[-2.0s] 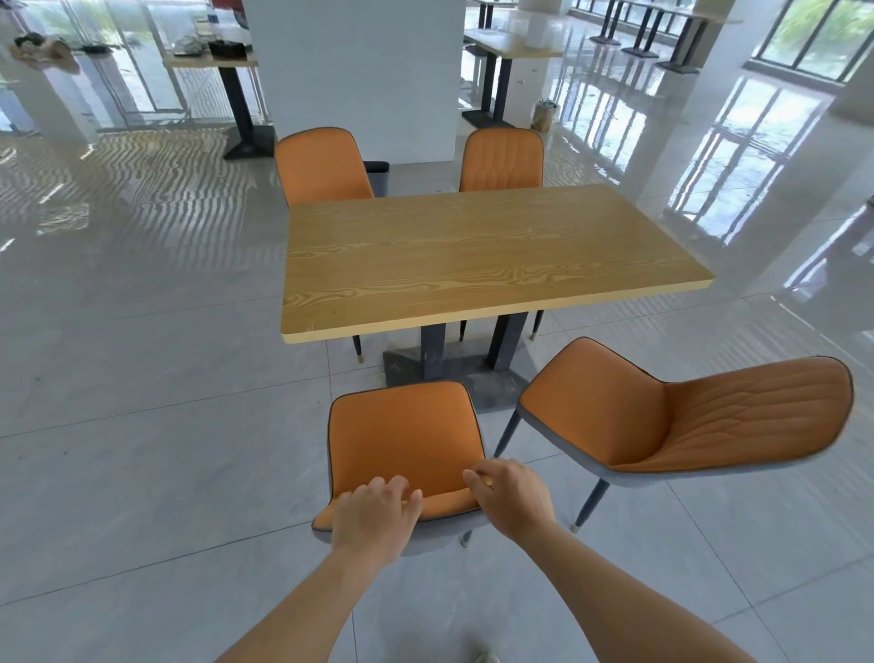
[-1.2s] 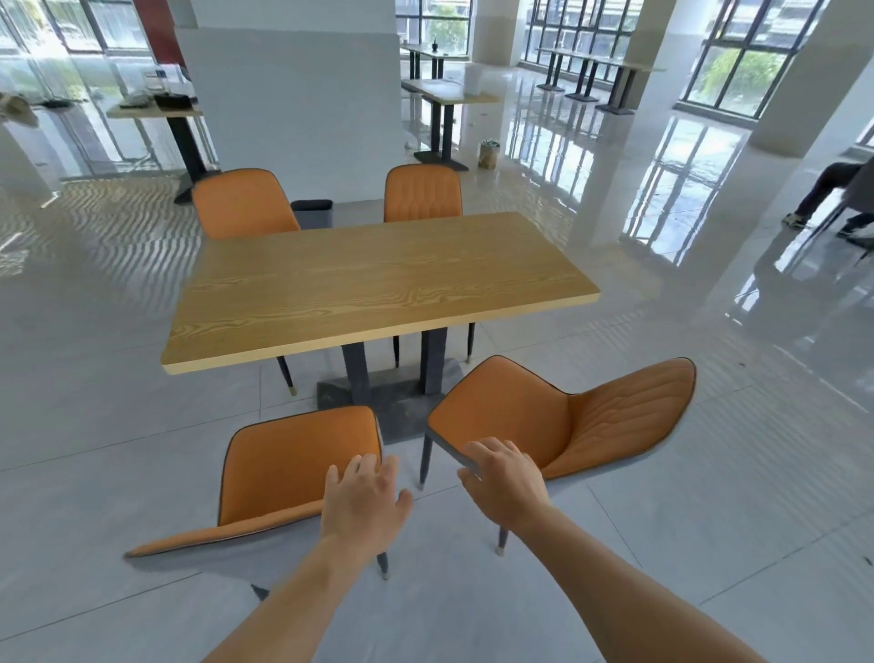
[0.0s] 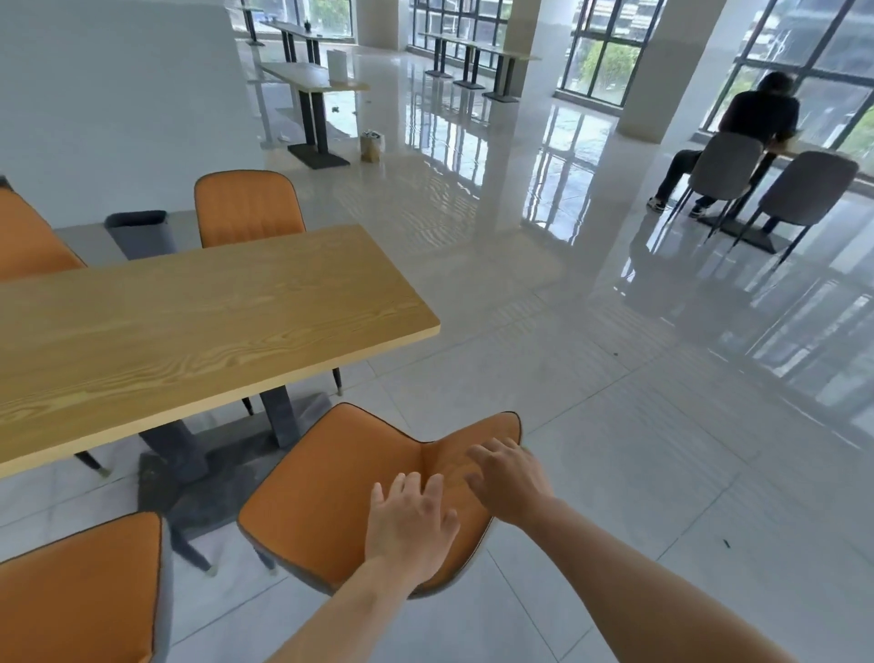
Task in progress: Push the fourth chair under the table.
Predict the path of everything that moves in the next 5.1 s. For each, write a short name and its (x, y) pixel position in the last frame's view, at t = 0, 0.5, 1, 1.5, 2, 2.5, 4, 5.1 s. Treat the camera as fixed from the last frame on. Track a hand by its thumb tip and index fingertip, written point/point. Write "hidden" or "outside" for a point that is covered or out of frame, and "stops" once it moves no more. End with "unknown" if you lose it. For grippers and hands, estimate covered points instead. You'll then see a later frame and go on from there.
orange chair with ribbed backrest: (376, 485) (394, 497) (405, 496) (397, 513) (363, 537) (361, 546) (369, 533) (366, 527)
left hand: (453, 502)/(438, 471) (486, 524)/(480, 486) (491, 504)/(479, 531) (441, 553)/(438, 591) (354, 602)/(349, 651) (363, 622)/outside (372, 584)/(368, 618) (359, 576)/(360, 619)
right hand: (469, 468)/(468, 458) (500, 458)/(499, 461) (506, 469)/(513, 481) (481, 519)/(495, 533) (421, 567)/(438, 586) (430, 591)/(462, 614) (436, 547)/(467, 575) (429, 539)/(455, 566)

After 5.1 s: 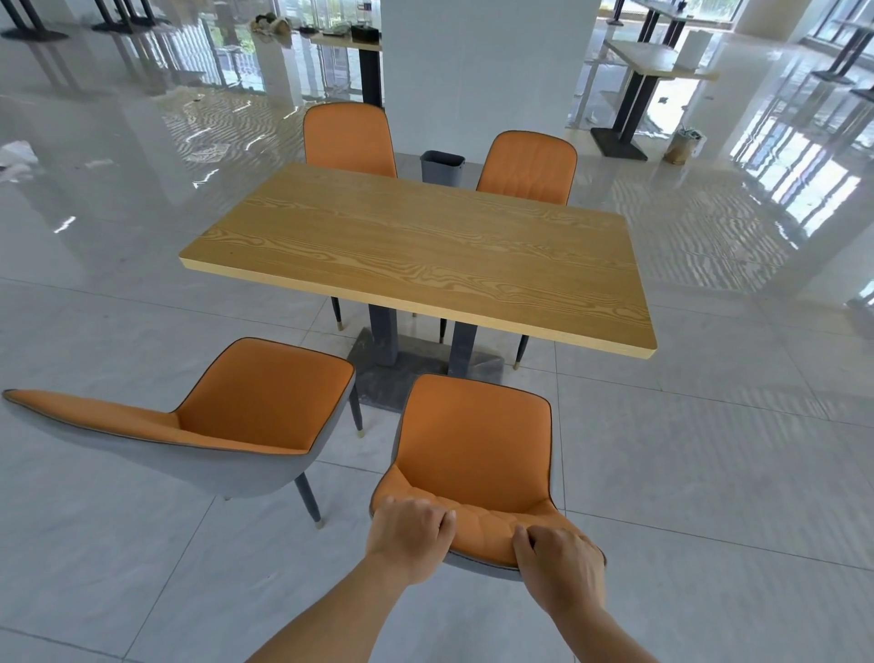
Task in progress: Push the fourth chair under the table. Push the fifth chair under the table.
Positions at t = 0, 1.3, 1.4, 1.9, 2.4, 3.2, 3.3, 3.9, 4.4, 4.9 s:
left hand: (450, 500)/(433, 532) (446, 516)/(430, 549) (446, 517)/(429, 549) (446, 515)/(431, 546) (450, 500)/(437, 530) (428, 489)/(416, 504) (429, 481)/(419, 486) (477, 465)/(464, 436) (589, 432)/(568, 394) (668, 328)/(645, 303)
right hand: (524, 524)/(533, 567) (525, 537)/(527, 569) (526, 536)/(527, 566) (526, 535)/(530, 569) (527, 519)/(529, 554) (534, 503)/(539, 526) (538, 495)/(538, 512) (579, 470)/(578, 465) (693, 435)/(685, 410) (749, 338)/(742, 325)

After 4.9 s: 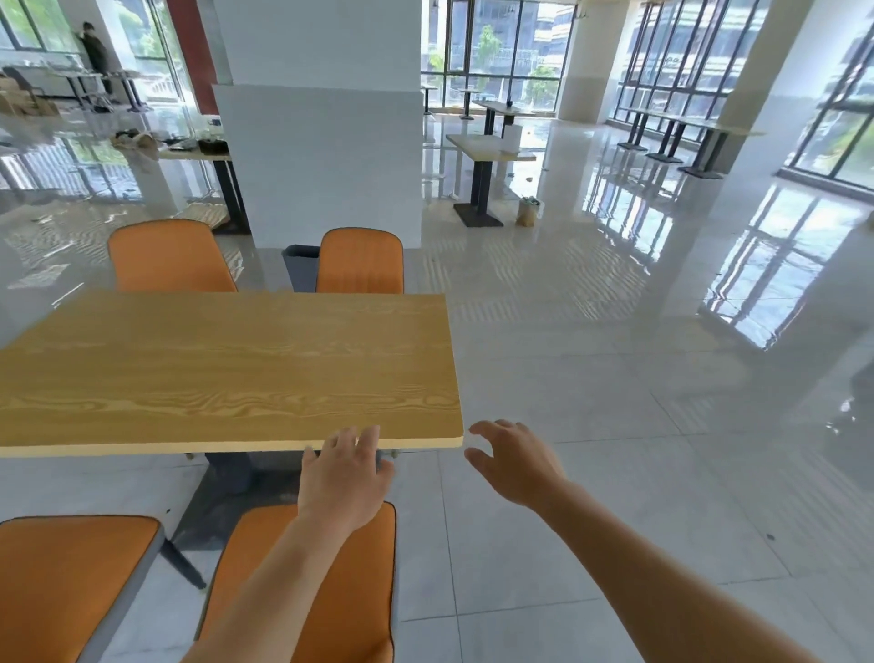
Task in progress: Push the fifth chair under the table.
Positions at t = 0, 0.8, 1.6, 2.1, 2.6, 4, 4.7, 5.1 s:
left hand: (387, 452)/(375, 423) (512, 339)/(493, 327) (454, 269)/(438, 268) (434, 241)/(420, 243) (401, 233)/(391, 239) (371, 234)/(377, 240) (363, 232)/(370, 236) (362, 230)/(369, 231)
right hand: (468, 444)/(471, 425) (554, 319)/(547, 311) (475, 249)/(469, 248) (441, 225)/(432, 226) (394, 220)/(384, 223) (348, 236)/(347, 238) (337, 236)/(334, 245) (336, 235)/(333, 242)

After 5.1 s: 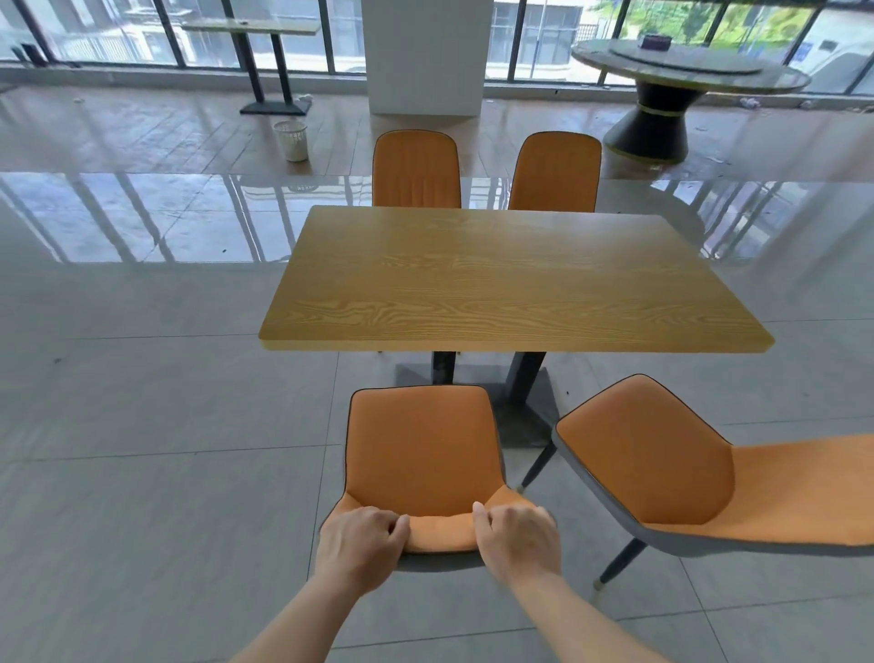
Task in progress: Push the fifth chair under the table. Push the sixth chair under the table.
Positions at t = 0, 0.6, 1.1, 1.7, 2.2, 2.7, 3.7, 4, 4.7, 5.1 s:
orange padded chair: (717, 478) (717, 478) (717, 478) (717, 478) (717, 478) (717, 478) (717, 478) (717, 478) (717, 478) (706, 463)
left hand: (402, 509)/(384, 549) (404, 510)/(385, 554) (402, 518)/(383, 564) (392, 522)/(378, 563) (406, 516)/(399, 523) (485, 483)/(475, 453) (726, 462)/(705, 431) (865, 487)/(829, 450) outside outside
right hand: (478, 504)/(494, 539) (479, 508)/(491, 544) (479, 512)/(493, 544) (481, 514)/(491, 543) (471, 515)/(480, 532) (543, 490)/(542, 480) (786, 467)/(782, 452) outside outside outside

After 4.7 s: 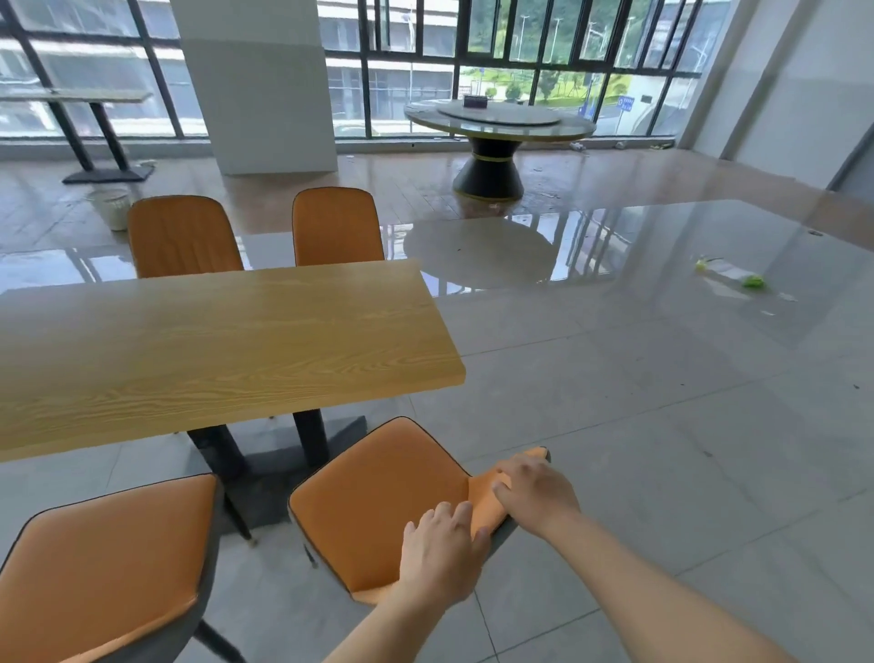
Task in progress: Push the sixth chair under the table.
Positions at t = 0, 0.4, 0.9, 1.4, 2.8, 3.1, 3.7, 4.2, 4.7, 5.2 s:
orange padded chair: (403, 506) (408, 512) (406, 514) (388, 545) (373, 538) (370, 534) (368, 533) (367, 526) stops
left hand: (486, 519)/(471, 519) (493, 520)/(486, 518) (474, 520)/(462, 549) (401, 579)/(383, 615) (361, 572)/(341, 611) (354, 567)/(334, 605) (353, 560)/(334, 596) (351, 551)/(334, 589) (346, 553)/(348, 578) (346, 542)/(333, 585)
right hand: (496, 474)/(499, 470) (504, 471)/(512, 479) (494, 486)/(511, 499) (444, 553)/(470, 570) (420, 547)/(441, 569) (413, 540)/(433, 564) (411, 533)/(432, 559) (410, 527)/(428, 552) (409, 527)/(425, 556) (408, 520)/(426, 548)

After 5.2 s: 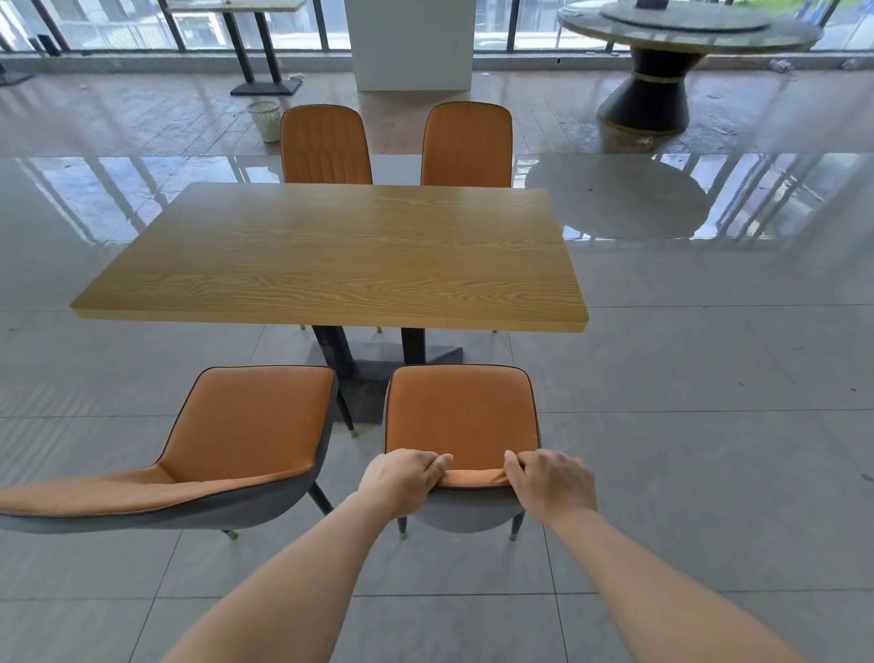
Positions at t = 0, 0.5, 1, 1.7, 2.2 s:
left hand: (450, 452)/(434, 486) (451, 448)/(438, 479) (446, 448)/(433, 480) (448, 450)/(430, 481) (410, 439)/(401, 464)
right hand: (511, 449)/(523, 480) (509, 442)/(523, 477) (512, 443)/(524, 475) (508, 443)/(520, 472) (516, 434)/(530, 463)

